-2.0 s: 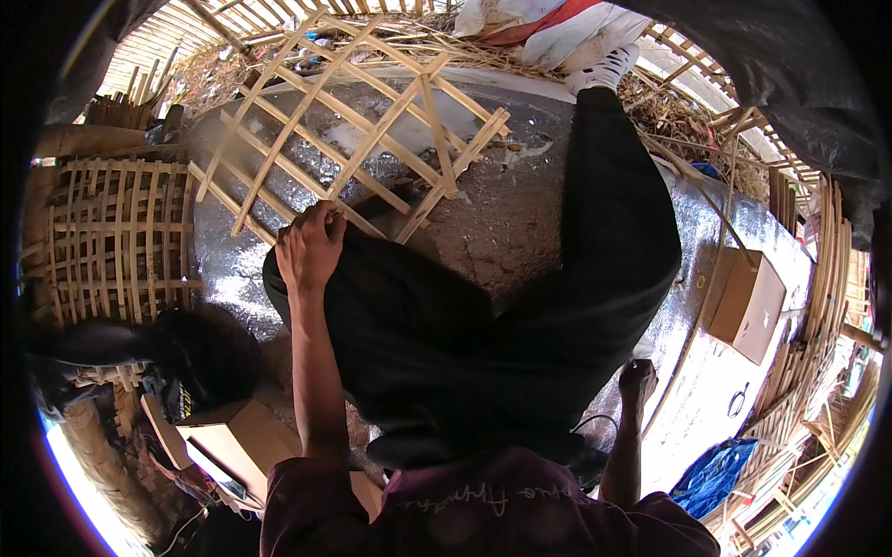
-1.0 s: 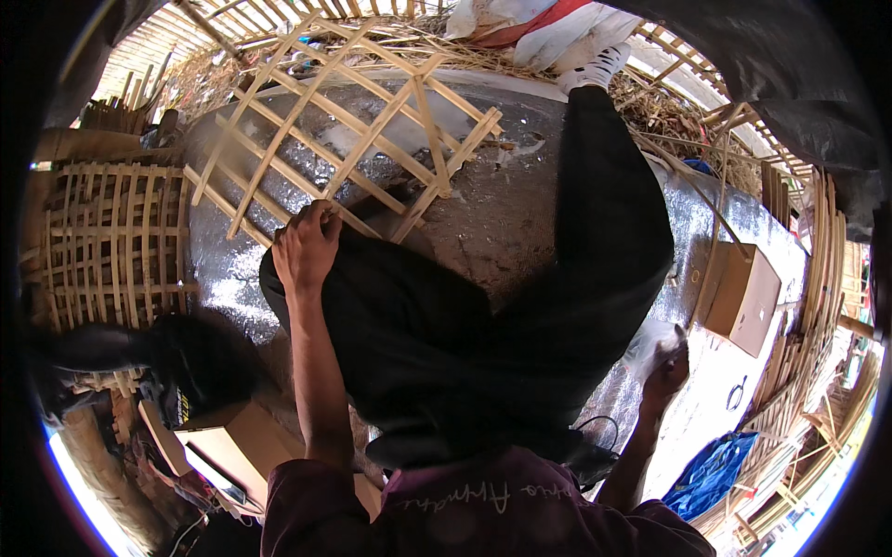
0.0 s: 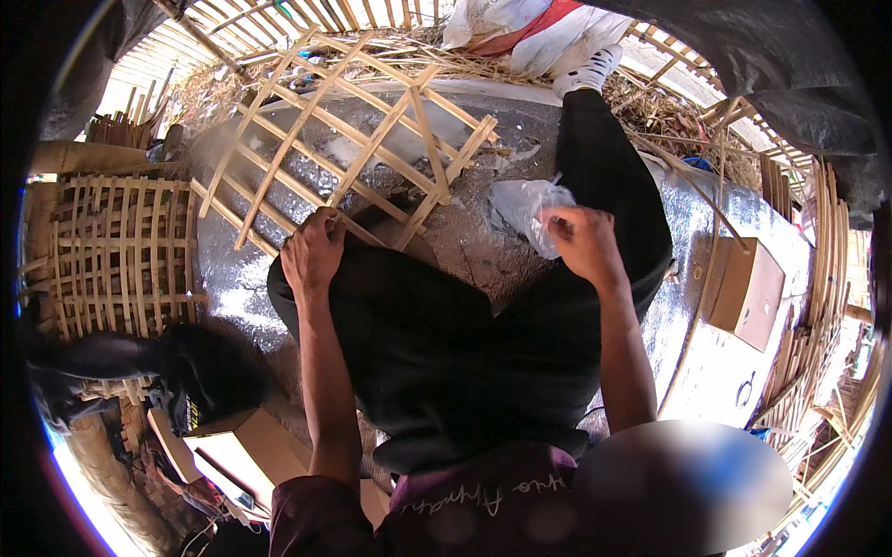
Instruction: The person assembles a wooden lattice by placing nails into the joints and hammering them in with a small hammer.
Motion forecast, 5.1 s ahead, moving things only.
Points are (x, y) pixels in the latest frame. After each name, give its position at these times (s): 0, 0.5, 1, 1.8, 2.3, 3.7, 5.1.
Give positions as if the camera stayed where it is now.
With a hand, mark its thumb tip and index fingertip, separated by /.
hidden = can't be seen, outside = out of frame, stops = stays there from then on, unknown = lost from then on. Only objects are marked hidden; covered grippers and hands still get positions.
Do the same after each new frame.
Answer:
clear plastic bag of nails: (528, 213) (526, 224) (520, 223) (501, 238) (490, 234) (506, 236) (503, 242)
left hand: (339, 222)/(330, 216) (339, 215)/(330, 210) (503, 242)/(488, 210) (469, 224)/(476, 211) (461, 216)/(479, 207) (493, 246)/(495, 231) (473, 257)/(483, 228)
right hand: (551, 225)/(549, 215) (539, 256)/(549, 224) (530, 232)/(551, 193) (530, 221)/(526, 209) (495, 239)/(501, 230) (523, 238)/(523, 226) (514, 232)/(515, 231)

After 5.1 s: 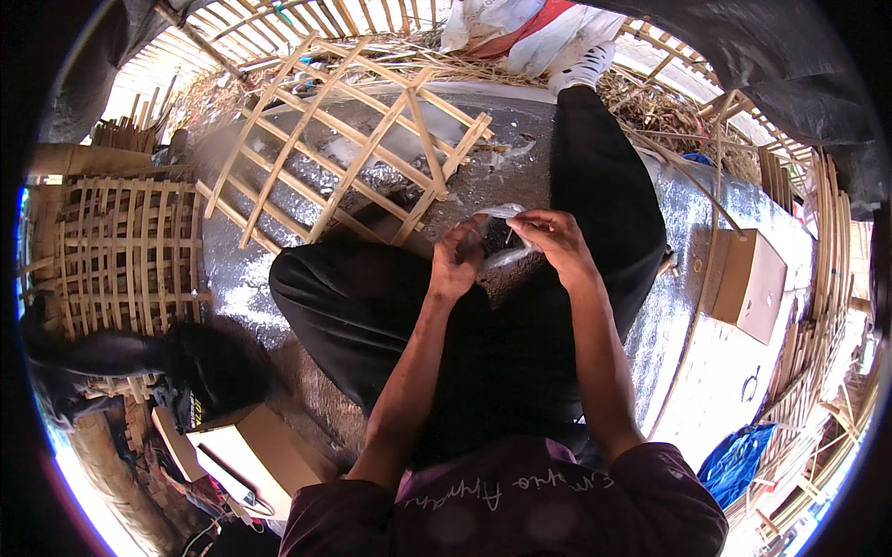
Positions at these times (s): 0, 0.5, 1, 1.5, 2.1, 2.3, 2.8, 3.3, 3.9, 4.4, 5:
small hammer with wooden handle: (665, 263) (665, 263) (665, 263) (665, 263) (665, 263) (660, 276) (626, 215) (522, 225) (488, 238) (492, 238) (496, 237)
small metal nail: (507, 221) (460, 166) (437, 177) (435, 183) (435, 180) (430, 183) (429, 175) (431, 170) (427, 170) (436, 175) (435, 179)
left hand: (473, 253)/(482, 224) (435, 220)/(429, 197) (442, 196)/(422, 165) (436, 191)/(425, 170) (429, 186)/(431, 179) (427, 184)/(426, 179) (428, 179)/(425, 172) (429, 178)/(427, 170) (427, 176)/(425, 168) (433, 181)/(433, 170) (432, 182)/(429, 177)
right hand: (512, 226)/(513, 225) (469, 180)/(470, 170) (446, 181)/(447, 175) (450, 185)/(460, 148) (624, 291)/(639, 291) (639, 284)/(636, 288) (582, 224)/(578, 228) (496, 230)/(496, 240) (472, 240)/(474, 245) (480, 237)/(479, 244) (483, 235)/(482, 242)

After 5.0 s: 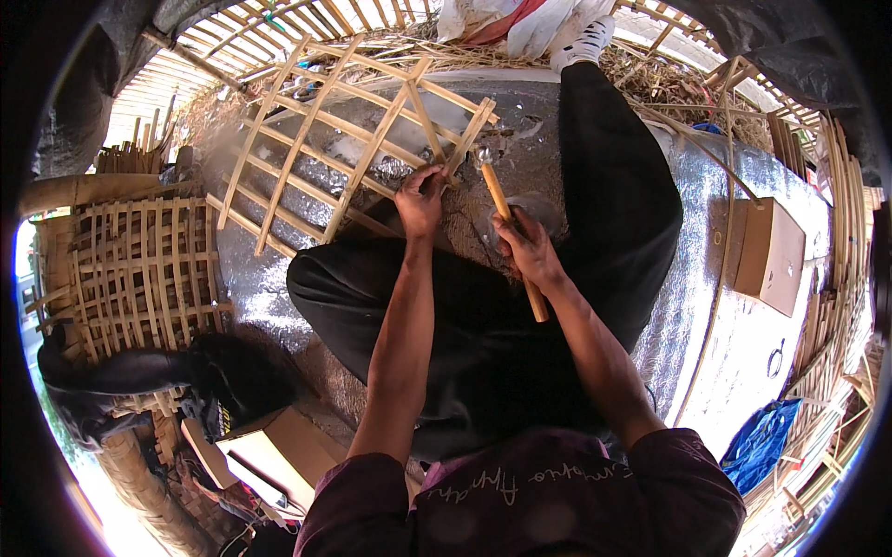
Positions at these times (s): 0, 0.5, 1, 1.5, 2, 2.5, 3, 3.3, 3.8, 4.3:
small hammer with wooden handle: (507, 221) (512, 216) (515, 214) (505, 211) (502, 213) (483, 212) stops
right hand: (498, 221)/(497, 228) (502, 213)/(499, 222) (506, 207)/(502, 217) (501, 231)/(496, 209) (496, 235)/(499, 217) (486, 233)/(491, 211) stops

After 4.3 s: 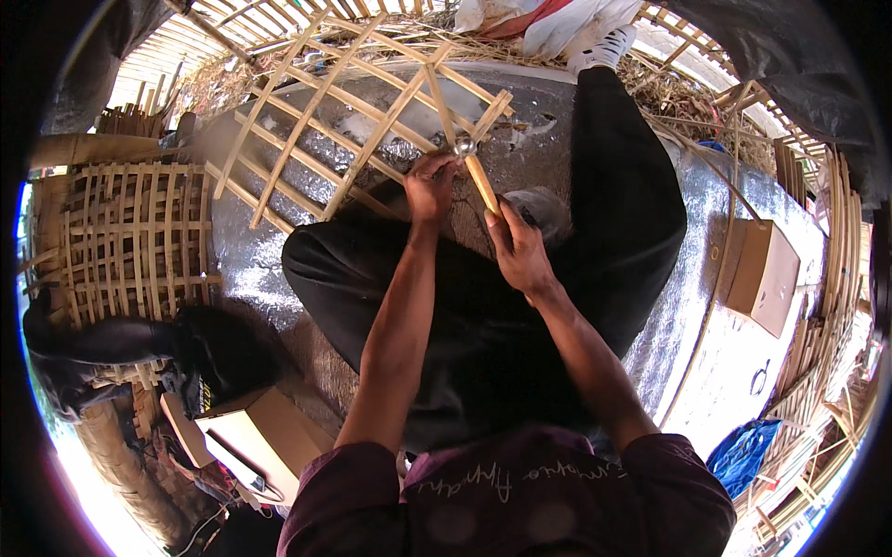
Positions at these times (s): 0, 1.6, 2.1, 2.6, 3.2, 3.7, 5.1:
small hammer with wooden handle: (491, 201) (488, 201) (528, 197) (509, 200) (513, 156) (515, 163) (523, 151)
left hand: (455, 163)/(452, 154) (460, 162)/(457, 155) (473, 171)/(447, 140) (463, 172)/(419, 149) (457, 167)/(429, 152) (464, 172)/(437, 150) (456, 182)/(431, 154)
right hand: (491, 219)/(494, 199) (490, 216)/(493, 195) (521, 201)/(514, 203) (504, 208)/(505, 198) (523, 173)/(520, 156) (524, 175)/(528, 162) (530, 162)/(537, 157)

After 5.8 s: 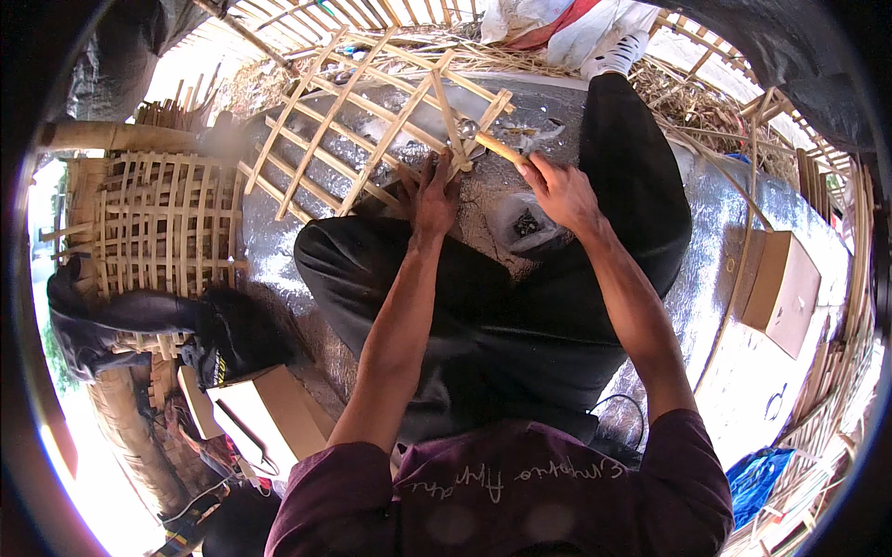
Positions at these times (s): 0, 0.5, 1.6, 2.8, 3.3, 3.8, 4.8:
left hand: (457, 182)/(446, 151) (463, 184)/(436, 157) (453, 173)/(421, 160) (469, 161)/(464, 152) stops
right hand: (523, 169)/(529, 162) (514, 174)/(523, 165) (519, 178)/(530, 175) (532, 172)/(544, 181) (513, 182)/(522, 183) stops

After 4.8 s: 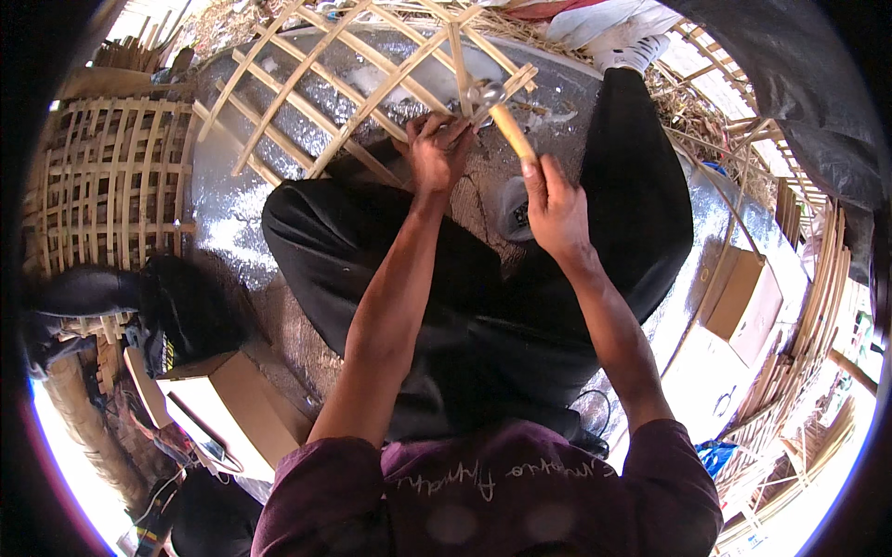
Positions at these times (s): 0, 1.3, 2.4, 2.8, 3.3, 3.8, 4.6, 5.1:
small hammer with wooden handle: (523, 149) (514, 158) (509, 160) (530, 154) (510, 149) (524, 142) (526, 156) (543, 102)
left hand: (471, 134)/(465, 120) (471, 139)/(466, 126) (442, 172)/(419, 138) (440, 169)/(432, 150) (439, 158)/(436, 149) (437, 159)/(434, 156) stops
right hand: (524, 169)/(532, 172) (521, 175)/(530, 177) (517, 175)/(530, 177) (534, 169)/(542, 175) (520, 167)/(530, 165) (527, 163)/(537, 160) (524, 178)/(536, 179) (537, 135)/(548, 141)

